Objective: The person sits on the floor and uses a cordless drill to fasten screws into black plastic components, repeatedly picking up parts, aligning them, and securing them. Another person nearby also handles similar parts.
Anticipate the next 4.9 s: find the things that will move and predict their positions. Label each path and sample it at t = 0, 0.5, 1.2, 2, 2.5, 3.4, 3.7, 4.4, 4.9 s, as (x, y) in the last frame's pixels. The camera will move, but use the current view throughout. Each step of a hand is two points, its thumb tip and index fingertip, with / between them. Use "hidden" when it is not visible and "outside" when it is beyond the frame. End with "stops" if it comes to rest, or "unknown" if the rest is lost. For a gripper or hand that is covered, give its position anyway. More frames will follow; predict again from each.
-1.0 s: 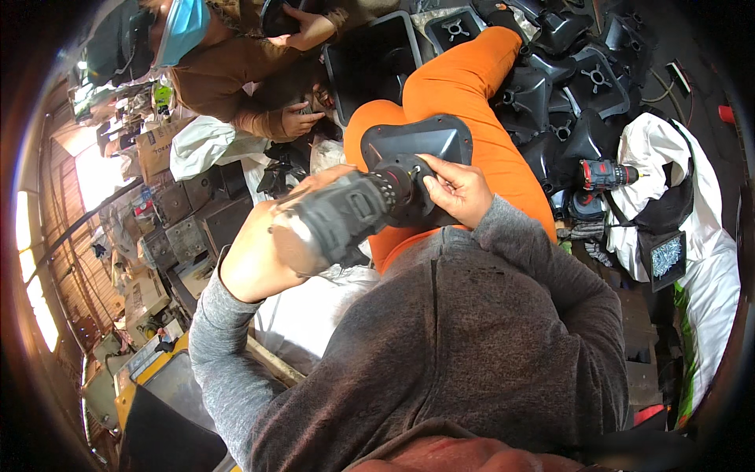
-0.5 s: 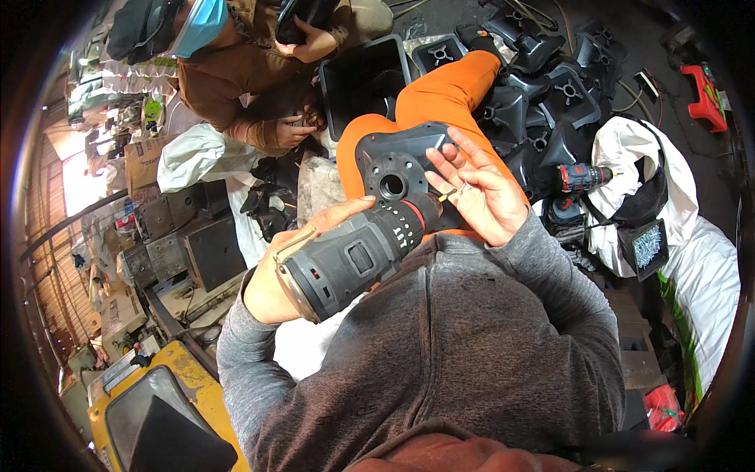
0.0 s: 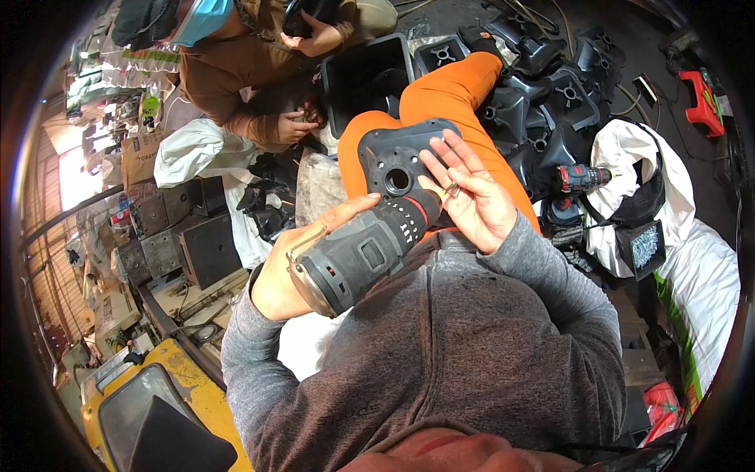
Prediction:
grey cordless drill: (361, 253) (350, 258) (359, 244) (384, 243) (368, 235) (337, 275) (334, 276) (336, 294) (314, 297)
small silver screw: hidden hidden hidden hidden hidden (436, 194) (430, 191) (420, 198) (419, 200)
left hand: (367, 281)/(372, 199) (350, 282)/(351, 204) (353, 281)/(369, 197) (362, 286)/(390, 191) (363, 268)/(381, 210) (345, 294)/(336, 227) (341, 288)/(332, 225) (336, 299)/(330, 244) (318, 299)/(312, 245)
right hand: (455, 171)/(445, 135) (460, 163)/(445, 151) (412, 170)/(414, 158) (413, 172)/(412, 161) (413, 167)/(413, 154) (442, 177)/(431, 126) (437, 175)/(427, 128) (422, 181)/(409, 144) (437, 172)/(426, 156)

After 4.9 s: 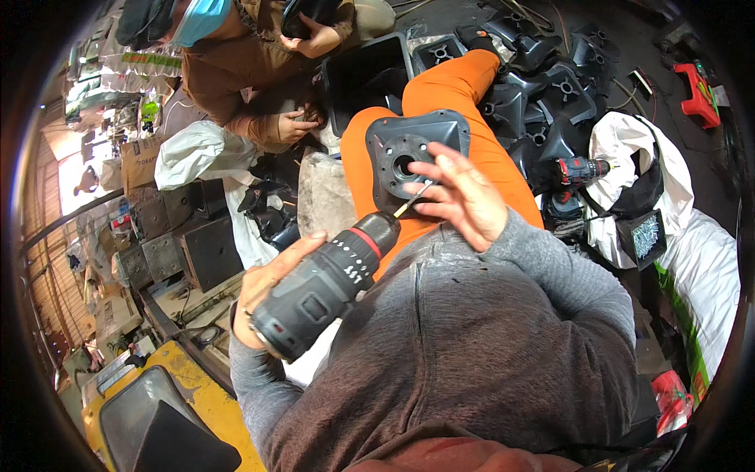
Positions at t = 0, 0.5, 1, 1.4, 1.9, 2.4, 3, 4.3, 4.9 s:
grey cordless drill: (321, 287) (319, 227) (341, 198) (355, 186) (355, 190) (325, 251) (268, 211) (195, 114) (164, 79)
black plastic speaker horn: (413, 157) (412, 160) (414, 153) (413, 149) (417, 146) (398, 169) (365, 59) (153, 31) hidden
small silver screw: (423, 188) (388, 184) (395, 177) (394, 177) hidden hidden hidden hidden hidden
left hand: (324, 289)/(318, 234) (318, 270)/(323, 213) (334, 257)/(342, 187) (348, 262)/(349, 191) (343, 249)/(350, 195) (348, 275)/(334, 214) (303, 218)/(285, 194) (236, 135)/(244, 122) (170, 98)/(147, 91)
right hand: (439, 163)/(427, 149) (402, 202)/(387, 154) (404, 201)/(393, 158) (405, 201)/(394, 159) (407, 202)/(395, 157) (424, 191)/(403, 155) (497, 13)/(469, 13) outside outside

